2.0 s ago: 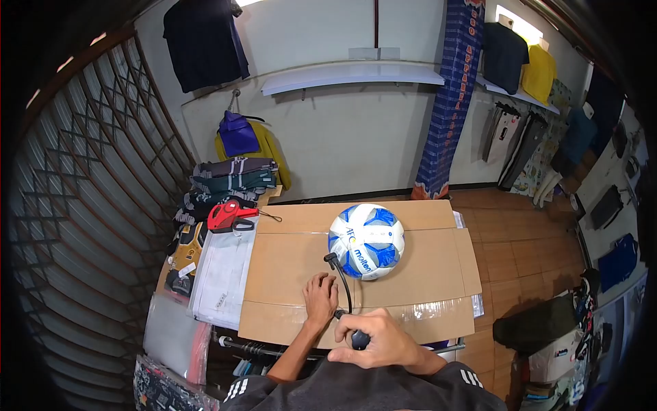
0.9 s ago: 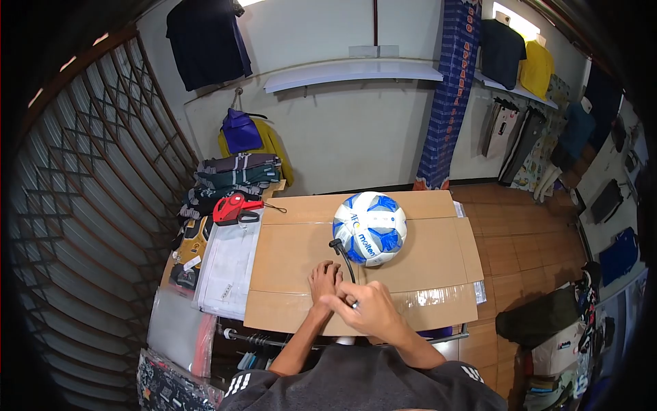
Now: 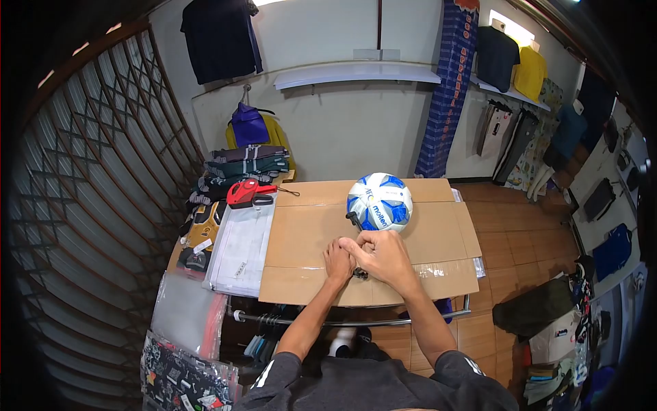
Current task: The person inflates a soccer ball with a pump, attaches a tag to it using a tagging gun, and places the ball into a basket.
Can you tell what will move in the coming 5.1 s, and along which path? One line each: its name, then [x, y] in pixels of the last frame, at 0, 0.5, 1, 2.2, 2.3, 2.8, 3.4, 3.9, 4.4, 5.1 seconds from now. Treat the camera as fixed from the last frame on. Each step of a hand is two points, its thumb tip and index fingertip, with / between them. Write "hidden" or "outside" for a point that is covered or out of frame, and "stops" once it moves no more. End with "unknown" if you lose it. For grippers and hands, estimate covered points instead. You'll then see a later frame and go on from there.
right hand: [345, 240]/[361, 249] [349, 246]/[360, 253] [345, 233]/[358, 238] [338, 238]/[349, 242] [339, 242]/[348, 246] [354, 223]/[362, 239] [350, 233]/[356, 245] [360, 217]/[362, 233] [353, 235]/[355, 246] [356, 230]/[361, 240]

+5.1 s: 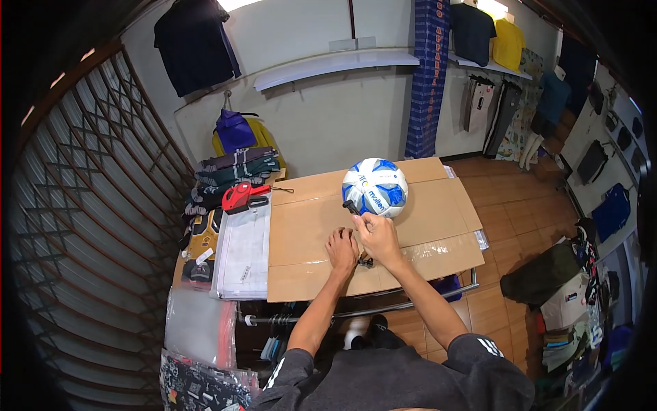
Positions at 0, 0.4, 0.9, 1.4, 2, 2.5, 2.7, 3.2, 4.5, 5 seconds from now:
right hand: [355, 216]/[362, 226] [357, 226]/[363, 233] [354, 220]/[360, 227] [352, 238]/[360, 245] [347, 234]/[354, 241] [357, 231]/[365, 242] [351, 235]/[359, 244] [351, 243]/[358, 253] [327, 219]/[338, 221] [334, 223]/[345, 226]

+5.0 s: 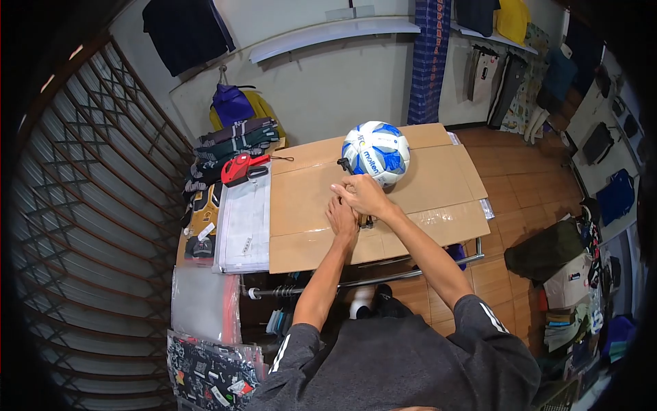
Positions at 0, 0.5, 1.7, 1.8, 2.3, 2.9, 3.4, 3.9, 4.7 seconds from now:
right hand: [334, 188]/[345, 192] [330, 174]/[340, 177] [334, 182]/[346, 189] [333, 185]/[345, 191] [328, 166]/[338, 172] [335, 190]/[346, 196] [338, 175]/[349, 187] [343, 185]/[350, 196] [343, 201]/[350, 207]

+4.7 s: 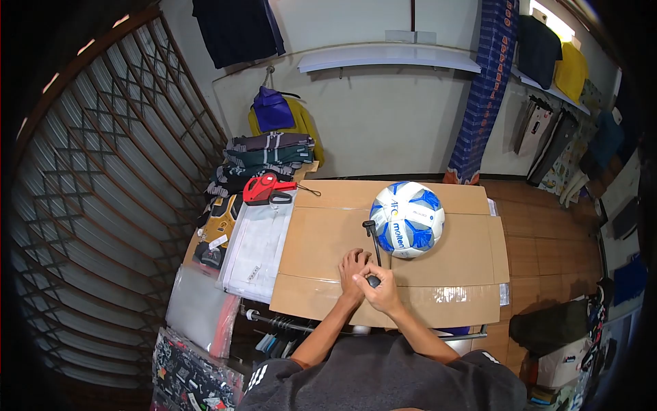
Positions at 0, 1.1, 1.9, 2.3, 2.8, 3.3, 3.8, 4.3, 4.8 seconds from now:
black hand pump with hose: [374, 279] [381, 276] [373, 281] [391, 281] [375, 279] [386, 279] [378, 277] stops
right hand: [355, 275]/[361, 281] [366, 271]/[362, 274] [369, 271]/[363, 275] [378, 277]/[368, 280] [369, 272]/[361, 272] [375, 274]/[365, 274] [367, 274]/[364, 269] [359, 278]/[362, 272] [362, 275]/[361, 272]

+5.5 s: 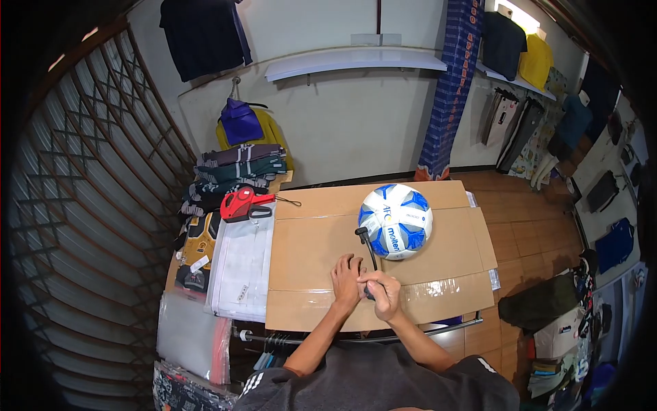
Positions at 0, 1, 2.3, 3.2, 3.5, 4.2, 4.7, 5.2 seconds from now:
black hand pump with hose: [371, 289] [374, 293] [374, 281] [373, 279] [385, 283] [375, 279] [384, 281] [369, 277]
right hand: [370, 281]/[359, 281] [362, 291]/[352, 288] [361, 276]/[358, 271] [357, 272]/[364, 276] [363, 279]/[373, 281] [360, 273]/[366, 277] [358, 278]/[366, 277] [350, 272]/[358, 275]

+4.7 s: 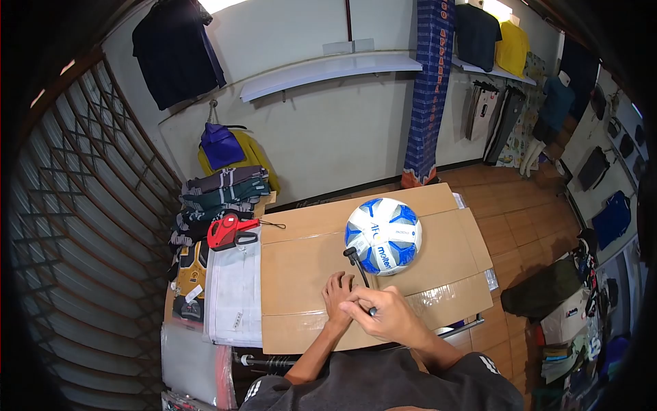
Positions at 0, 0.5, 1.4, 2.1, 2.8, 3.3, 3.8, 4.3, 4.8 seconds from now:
black hand pump with hose: [370, 306] [358, 298] [356, 297] [367, 300] [363, 297] [368, 296] [364, 295] [374, 300] [364, 298]
right hand: [342, 306]/[350, 304] [338, 295]/[346, 297] [335, 298]/[343, 297] [341, 297]/[350, 297] [343, 293]/[351, 292] [346, 293]/[353, 293] [345, 295]/[352, 294] [351, 300]/[357, 298] [345, 296]/[353, 295]

